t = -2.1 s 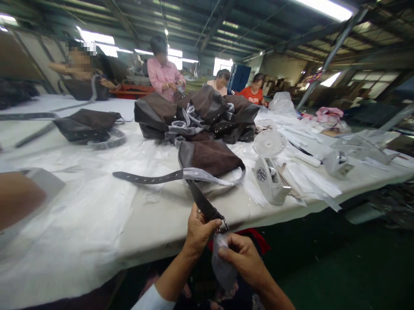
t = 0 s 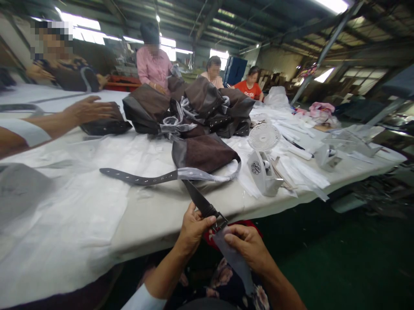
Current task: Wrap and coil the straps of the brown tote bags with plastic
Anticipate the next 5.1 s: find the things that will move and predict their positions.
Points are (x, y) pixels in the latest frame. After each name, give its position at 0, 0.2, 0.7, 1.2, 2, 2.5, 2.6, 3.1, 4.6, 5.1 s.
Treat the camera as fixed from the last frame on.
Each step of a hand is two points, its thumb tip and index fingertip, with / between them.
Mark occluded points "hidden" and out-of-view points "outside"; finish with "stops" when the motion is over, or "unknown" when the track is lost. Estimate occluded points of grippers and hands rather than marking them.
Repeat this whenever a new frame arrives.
clear plastic sleeve: (234, 258) (234, 258) (234, 256) (233, 258) (234, 257) (235, 252) (237, 251) (235, 245) (236, 250) (236, 249)
left hand: (216, 217)/(206, 204) (217, 217)/(205, 203) (217, 217)/(205, 204) (219, 221)/(208, 207) (221, 226)/(216, 219) (218, 222)/(214, 218) (218, 222)/(213, 217) (222, 221)/(217, 215) (223, 223)/(218, 220) (223, 223)/(219, 221)
right hand: (225, 236)/(222, 238) (225, 236)/(221, 236) (227, 230)/(224, 232) (226, 227)/(223, 233) (226, 227)/(224, 233) (231, 236)/(230, 239) (234, 236)/(233, 239) (236, 235)/(235, 239) (233, 236)/(232, 239) (233, 232)/(232, 236)

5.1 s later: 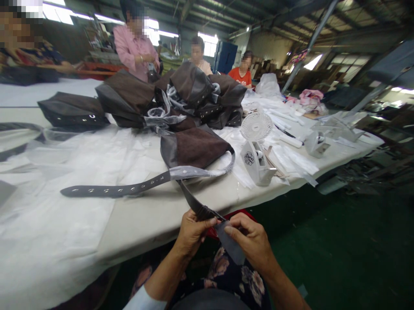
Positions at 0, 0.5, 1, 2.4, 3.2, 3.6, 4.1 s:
clear plastic sleeve: (231, 245) (234, 247) (232, 251) (225, 258) (223, 258) (224, 263) (226, 263)
left hand: (217, 219)/(213, 216) (218, 222)/(213, 219) (215, 227)/(213, 222) (207, 222)/(209, 227) (206, 219)/(206, 228) (202, 227)/(201, 227) (199, 226)/(199, 225)
right hand: (228, 227)/(227, 231) (228, 224)/(226, 228) (220, 224)/(218, 229) (216, 230)/(213, 229) (212, 229)/(207, 224) (210, 229)/(206, 222) (210, 235)/(207, 235)

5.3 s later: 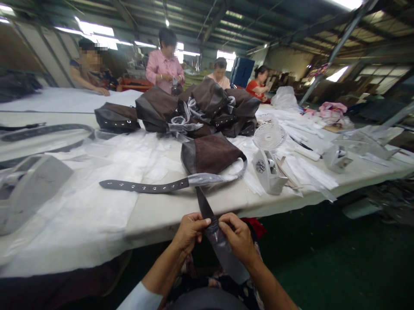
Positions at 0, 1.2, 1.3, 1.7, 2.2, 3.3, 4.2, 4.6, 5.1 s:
clear plastic sleeve: (226, 253) (220, 248) (220, 247) (221, 249) (220, 249) (219, 247) (212, 250) (210, 251) (209, 251)
left hand: (212, 219)/(207, 224) (211, 219)/(204, 225) (212, 219)/(204, 225) (212, 219)/(205, 225) (212, 219)/(204, 225) (209, 231)/(204, 216) (201, 221)/(200, 227) stops
right hand: (223, 223)/(219, 224) (219, 223)/(217, 225) (217, 224)/(219, 226) (220, 226)/(222, 230) (222, 222)/(221, 228) (214, 220)/(215, 223) (208, 218)/(212, 221) (206, 214)/(210, 218) (212, 226)/(210, 223)

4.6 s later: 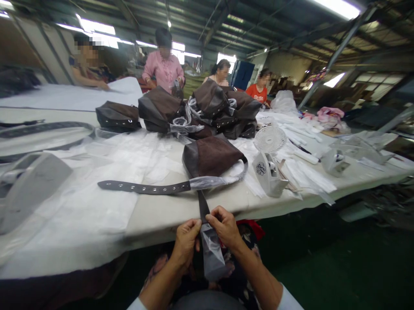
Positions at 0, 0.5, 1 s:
clear plastic sleeve: (212, 253) (211, 253) (213, 272)
right hand: (208, 216)/(212, 220) (214, 227)/(212, 224) (207, 233)/(205, 232)

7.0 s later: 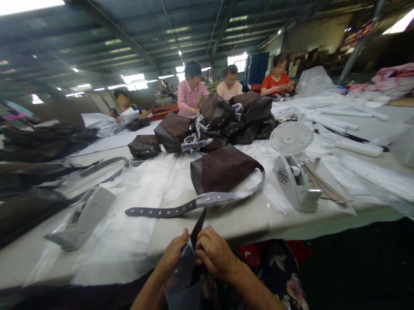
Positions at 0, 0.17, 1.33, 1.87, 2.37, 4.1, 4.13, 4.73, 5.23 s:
brown tote bag with straps: (223, 171) (223, 170) (222, 169) (223, 171) (222, 167) (218, 165) (218, 165) (219, 162) (220, 162)
clear plastic sleeve: (182, 274) (183, 275) (206, 216) (202, 201) (202, 196) hidden hidden (198, 181) (199, 175)
right hand: (201, 251)/(198, 253) (203, 245)/(200, 247) (204, 226)/(208, 220) (209, 211)/(206, 206) (213, 205)/(210, 196) (255, 172)/(256, 176) (256, 172)/(256, 176) (257, 173)/(255, 171) (253, 184)/(252, 181)

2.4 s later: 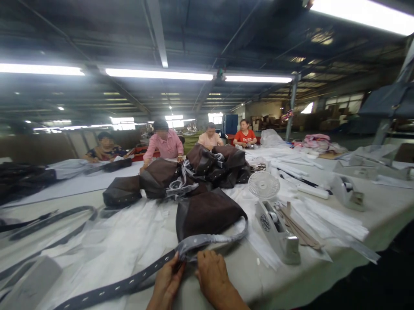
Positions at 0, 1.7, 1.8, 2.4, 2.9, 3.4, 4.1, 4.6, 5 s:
clear plastic sleeve: (188, 255) hidden hidden (184, 234) (186, 228) (187, 228) (186, 225) (189, 227) (187, 229)
right hand: (200, 267)/(197, 254) (241, 220)/(242, 224) (241, 220)/(242, 224) (242, 220)/(240, 218) (240, 234)/(238, 230) (240, 238)/(239, 236) (237, 235)/(236, 235) stops

